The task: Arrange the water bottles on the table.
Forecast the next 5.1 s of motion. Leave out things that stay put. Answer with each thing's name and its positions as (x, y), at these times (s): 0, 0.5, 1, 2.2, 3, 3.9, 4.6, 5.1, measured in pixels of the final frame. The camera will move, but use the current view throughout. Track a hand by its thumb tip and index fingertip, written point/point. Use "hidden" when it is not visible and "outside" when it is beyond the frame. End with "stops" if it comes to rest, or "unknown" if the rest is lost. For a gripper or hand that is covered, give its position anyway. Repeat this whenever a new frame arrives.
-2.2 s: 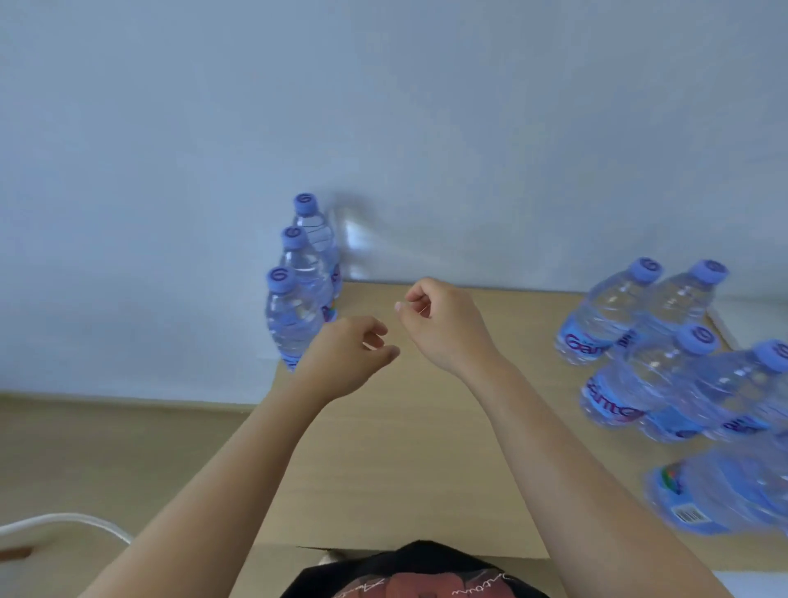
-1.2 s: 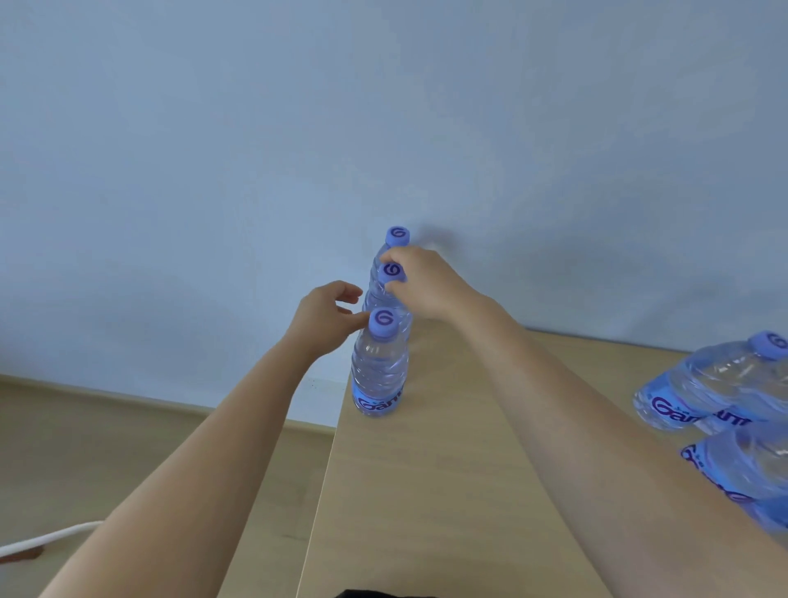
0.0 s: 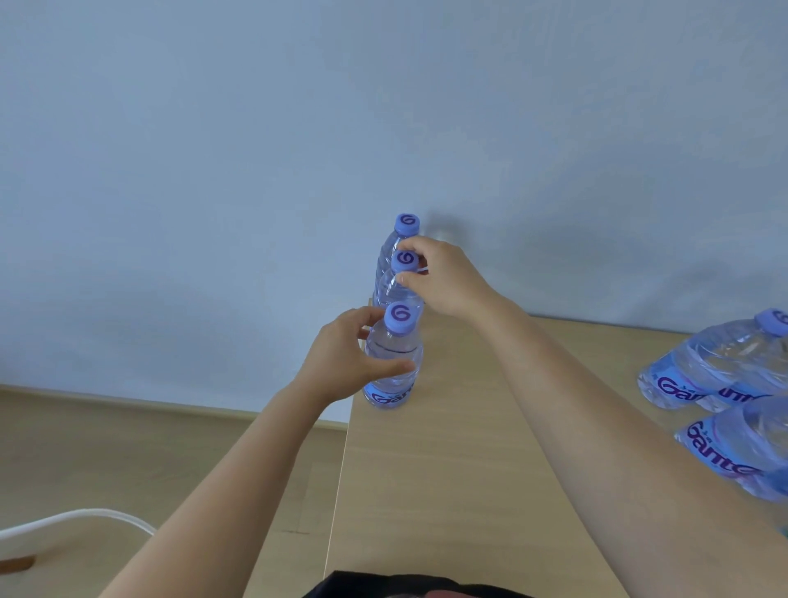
clear water bottle with blue cap: (401, 289) (397, 305) (398, 307) (401, 288) stops
clear water bottle with blue cap: (393, 356) (398, 403) (398, 409) (398, 407) (395, 354) stops
left hand: (413, 363)/(398, 317) (422, 420)/(405, 366) (388, 331)/(369, 296) (391, 444)/(401, 384) (388, 376)/(395, 342) (384, 371)/(387, 331) (389, 382)/(364, 376) (573, 438)/(550, 406)
right hand: (401, 272)/(394, 254) (402, 273)/(394, 257) (401, 270)/(394, 254) (408, 415)/(393, 366) (399, 329)/(405, 318) (395, 330)/(404, 315) (397, 337)/(420, 325) (574, 376)/(574, 362)

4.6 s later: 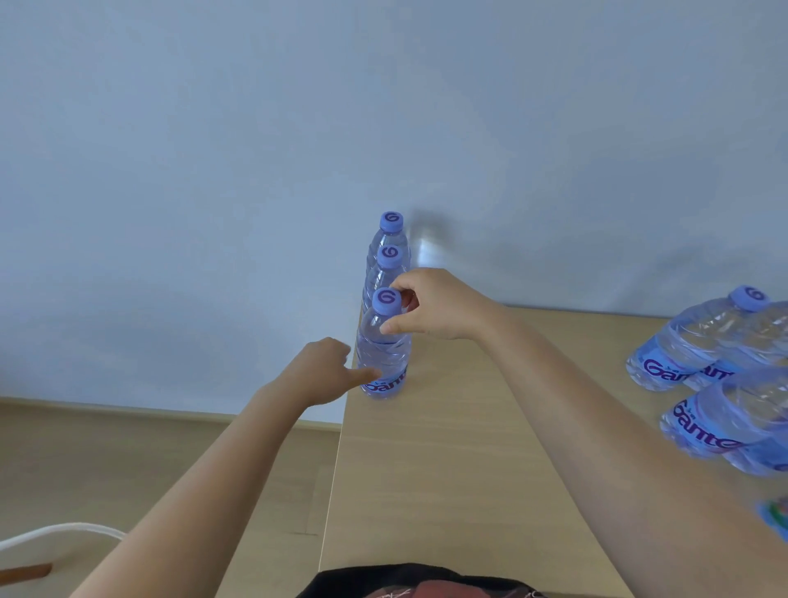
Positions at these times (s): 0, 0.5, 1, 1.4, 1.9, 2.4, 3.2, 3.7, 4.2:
clear water bottle with blue cap: hidden outside outside outside (726, 494) (466, 463) (393, 446) (385, 439) (377, 425)
left hand: (378, 371)/(356, 367) (554, 416)/(533, 388) outside outside (730, 530)/(702, 447) (468, 494)/(470, 426) (421, 468)/(375, 418) (395, 479)/(374, 407) (378, 457)/(373, 406)
right hand: (381, 324)/(403, 313) (550, 355)/(552, 344) outside outside (762, 469)/(754, 458) (471, 436)/(476, 420) (398, 432)/(377, 413) (374, 418)/(404, 399) (366, 417)/(398, 393)

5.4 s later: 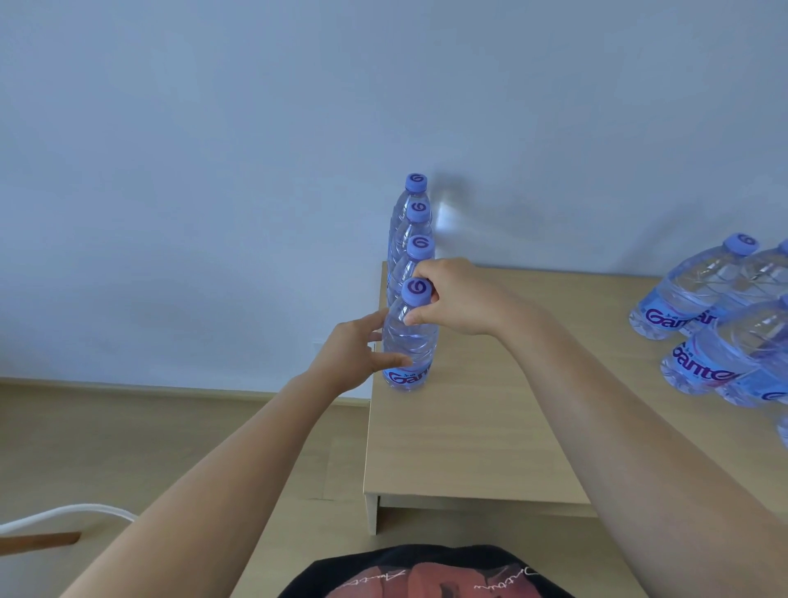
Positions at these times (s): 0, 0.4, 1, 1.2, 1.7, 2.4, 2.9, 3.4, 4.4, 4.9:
clear water bottle with blue cap: (724, 351) (724, 351) (724, 351) (727, 341) (705, 343) (593, 318) (504, 280) (465, 249) (451, 228) (453, 226)
left hand: (411, 360)/(408, 313) (431, 404)/(391, 405) (689, 384)/(660, 349) (741, 372)/(704, 324) (771, 353)/(738, 312) (625, 320)/(609, 283) (525, 282)/(503, 259) (474, 254)/(462, 270) (455, 237)/(444, 252) (455, 237)/(445, 252)
right hand: (405, 316)/(434, 296) (414, 321)/(429, 297) (718, 304)/(719, 283) outside (786, 308)/(777, 290) (628, 277)/(624, 265) (521, 241)/(518, 233) (475, 214)/(476, 206) (455, 198)/(461, 190) (454, 196)/(462, 190)

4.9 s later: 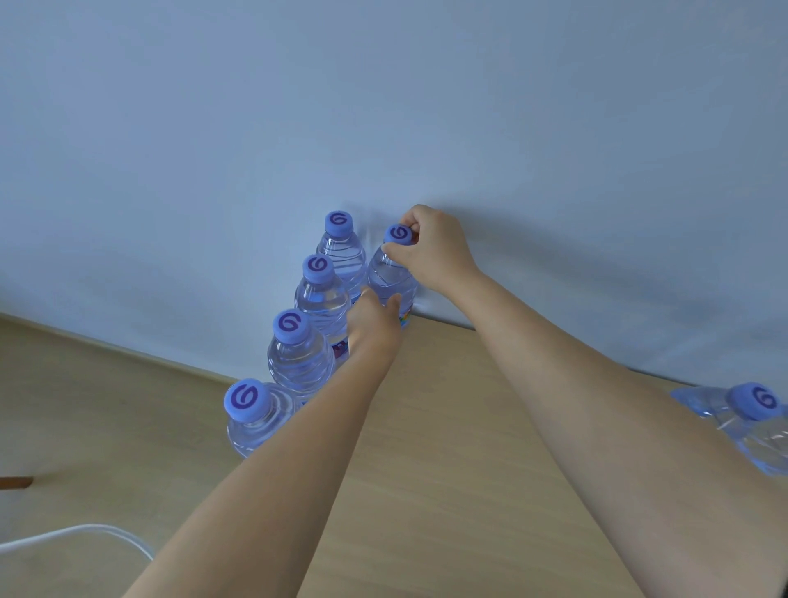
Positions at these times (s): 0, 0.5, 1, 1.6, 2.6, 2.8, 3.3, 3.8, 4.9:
clear water bottle with blue cap: (393, 276) (391, 272) (391, 272) (391, 272) (391, 272) (391, 272) (391, 272) (391, 272) (392, 256)
clear water bottle with blue cap: (720, 409) (720, 409) (720, 409) (689, 439) (419, 388) (396, 373) (377, 350) (371, 339) (381, 326)
left hand: (389, 292)/(378, 305) (414, 342)/(406, 344) (563, 423)/(540, 384) (635, 453)/(608, 409) (396, 451)/(375, 408) (386, 437)/(370, 399) (384, 414)/(369, 386) (387, 406)/(377, 393) (389, 392)/(381, 372)
right hand: (388, 246)/(403, 238) (432, 266)/(440, 247) (701, 351)/(700, 330) (738, 399)/(737, 387) (430, 325)/(439, 311) (400, 319)/(413, 301) (378, 295)/(398, 295) (368, 286)/(386, 284) (391, 240)/(410, 244)

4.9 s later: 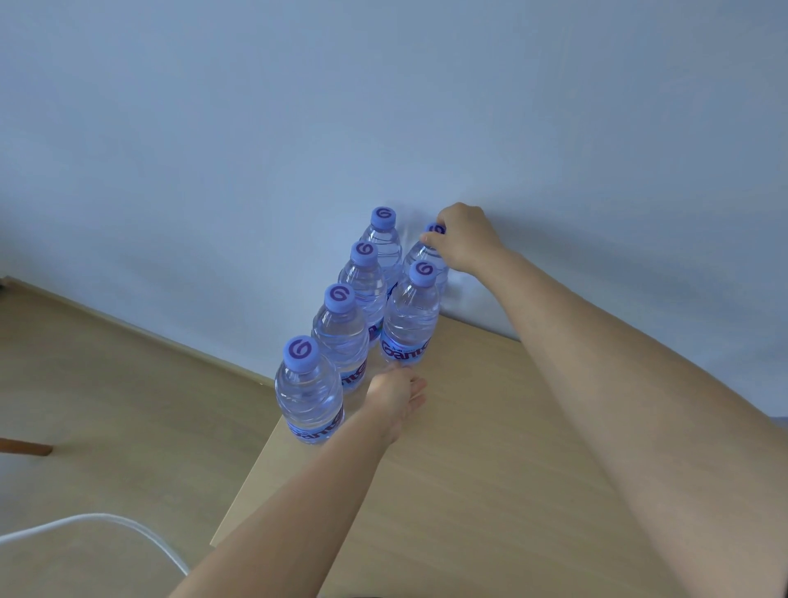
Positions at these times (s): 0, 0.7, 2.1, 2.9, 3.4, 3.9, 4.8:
clear water bottle with blue cap: (767, 459) (767, 459) (710, 434) (418, 384) (391, 371) (393, 364) (396, 365)
left hand: (414, 377)/(406, 360) (467, 399)/(475, 390) (580, 460)/(581, 446) (388, 430)/(388, 412) (386, 442)/(387, 431) (396, 430)/(397, 402) (401, 430)/(388, 402)
right hand: (429, 235)/(449, 238) (552, 286)/(551, 280) (765, 397)/(765, 394) (431, 340)/(440, 334) (395, 332)/(393, 314) (397, 326)/(390, 305) (401, 329)/(392, 305)

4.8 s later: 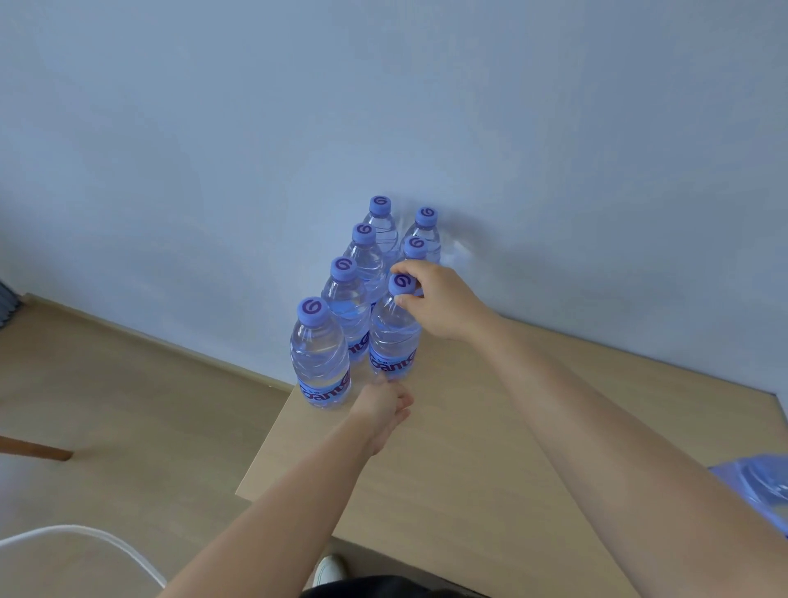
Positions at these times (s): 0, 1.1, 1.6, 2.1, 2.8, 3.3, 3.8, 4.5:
clear water bottle with blue cap: (395, 329) (400, 308) stops
clear water bottle with blue cap: hidden outside (780, 508) (515, 441) (374, 382) (369, 377) stops
left hand: (403, 390)/(391, 370) (687, 533)/(677, 512) (658, 515)/(639, 480) (463, 460)/(456, 437) (369, 429)/(375, 416) (363, 422)/(369, 406) (355, 429)/(363, 412) (354, 432)/(360, 389)
right hand: (397, 292)/(389, 274) outside outside (534, 399)/(521, 384) (379, 342)/(384, 337) (367, 335)/(374, 322) (362, 334)/(379, 326) (353, 329)/(384, 326)

